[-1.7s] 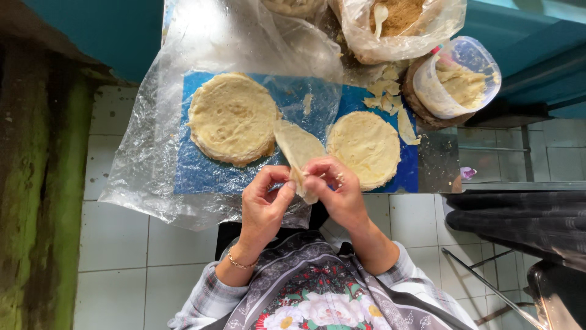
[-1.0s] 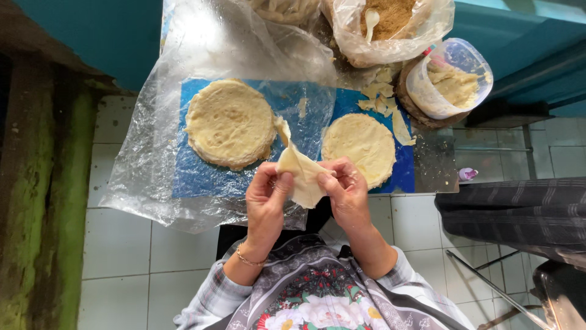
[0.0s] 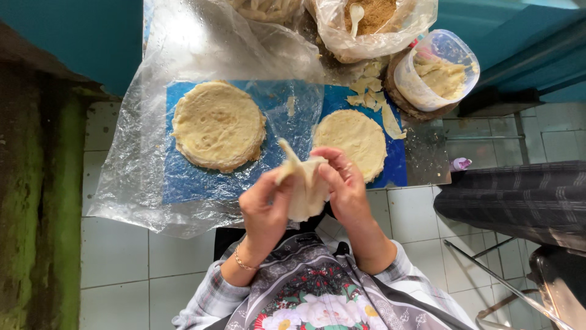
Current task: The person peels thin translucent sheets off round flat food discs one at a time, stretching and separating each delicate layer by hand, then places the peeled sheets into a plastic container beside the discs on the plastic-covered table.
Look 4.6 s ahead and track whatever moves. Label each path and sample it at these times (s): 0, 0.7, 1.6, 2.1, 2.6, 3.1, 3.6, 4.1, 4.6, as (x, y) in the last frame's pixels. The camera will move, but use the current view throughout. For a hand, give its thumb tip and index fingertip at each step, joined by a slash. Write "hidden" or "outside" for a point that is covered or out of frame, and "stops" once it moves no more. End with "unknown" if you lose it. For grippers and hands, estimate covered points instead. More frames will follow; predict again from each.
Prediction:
thin round dough sheet: (303, 183) (307, 193) (308, 192) (303, 195) (281, 193) (311, 171) (312, 153) (366, 187) (415, 179)
thin round dough sheet: hidden hidden hidden hidden hidden hidden hidden (339, 173) (357, 155)
left hand: (292, 178)/(292, 167) (292, 196)/(293, 171) (298, 182)/(298, 176) (285, 185)/(283, 179) (274, 171)/(279, 168) (286, 178)/(274, 162) (325, 180)/(324, 173) (339, 171)/(334, 161) (331, 145)/(328, 144)
right hand: (319, 173)/(319, 154) (319, 163)/(327, 160) (320, 177)/(331, 161) (319, 172)/(328, 169) (302, 202)/(331, 154) (330, 188)/(337, 180) (334, 196)/(332, 171) (382, 180)/(378, 177) (456, 170)/(449, 167)

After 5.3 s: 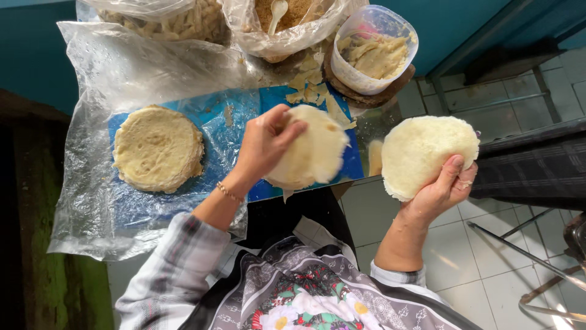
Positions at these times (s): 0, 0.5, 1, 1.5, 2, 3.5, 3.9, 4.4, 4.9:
thin round dough sheet: (428, 156) (404, 162) (313, 182) (243, 172) (251, 181) (259, 182) (223, 202) (147, 207) (167, 207)
thin round dough sheet: (309, 147) (295, 147) (286, 143) (286, 143) (286, 143) (286, 143) (286, 143) (286, 143) hidden
thin round dough sheet: hidden hidden hidden hidden hidden hidden (273, 183) (340, 122) (273, 142)
left hand: (306, 123)/(293, 122) (272, 137)/(261, 111) (288, 174)/(289, 152) (203, 155)/(241, 138) (239, 189)/(222, 179) (255, 188)/(251, 183) (194, 194)/(201, 192) (145, 202)/(149, 201) (165, 196)/(169, 193)
right hand: (460, 158)/(457, 146) (434, 161)/(428, 155) (331, 177)/(323, 161) (259, 222)/(256, 210) (283, 174)/(279, 167) (265, 182)/(271, 171) (310, 155)/(316, 152) (365, 105)/(367, 106) (286, 148)/(289, 144)

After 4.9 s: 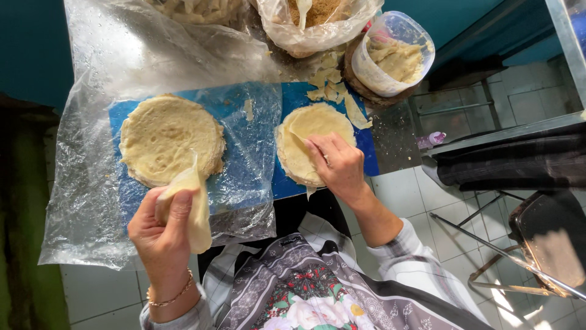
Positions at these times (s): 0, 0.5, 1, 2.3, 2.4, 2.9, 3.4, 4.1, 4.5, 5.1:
thin round dough sheet: (189, 205) (302, 187) (327, 173) (314, 142) stops
thin round dough sheet: (313, 139) (327, 132) (327, 132) hidden hidden hidden hidden hidden hidden hidden
thick stack of round dough sheets: (171, 140) (171, 140) (171, 140) (171, 140) (173, 134) (177, 115) (204, 132) (204, 128) (211, 134) (191, 144)
left hand: (184, 194)/(186, 190) (297, 208)/(297, 205) (324, 149)/(330, 147) (146, 174)/(126, 159) (144, 170)/(120, 153) (182, 128)/(187, 114) (225, 180)/(191, 142) (228, 159)/(199, 135) (204, 150)/(199, 139) (212, 158)/(161, 129)
right hand: (305, 145)/(309, 141) (318, 210)/(312, 163) (352, 157)/(346, 147) (207, 184)/(191, 157) (196, 183)/(168, 153) (200, 149)/(191, 131) (222, 171)/(224, 135) (228, 166)/(227, 150) (235, 147)/(232, 134) (217, 162)/(217, 139)

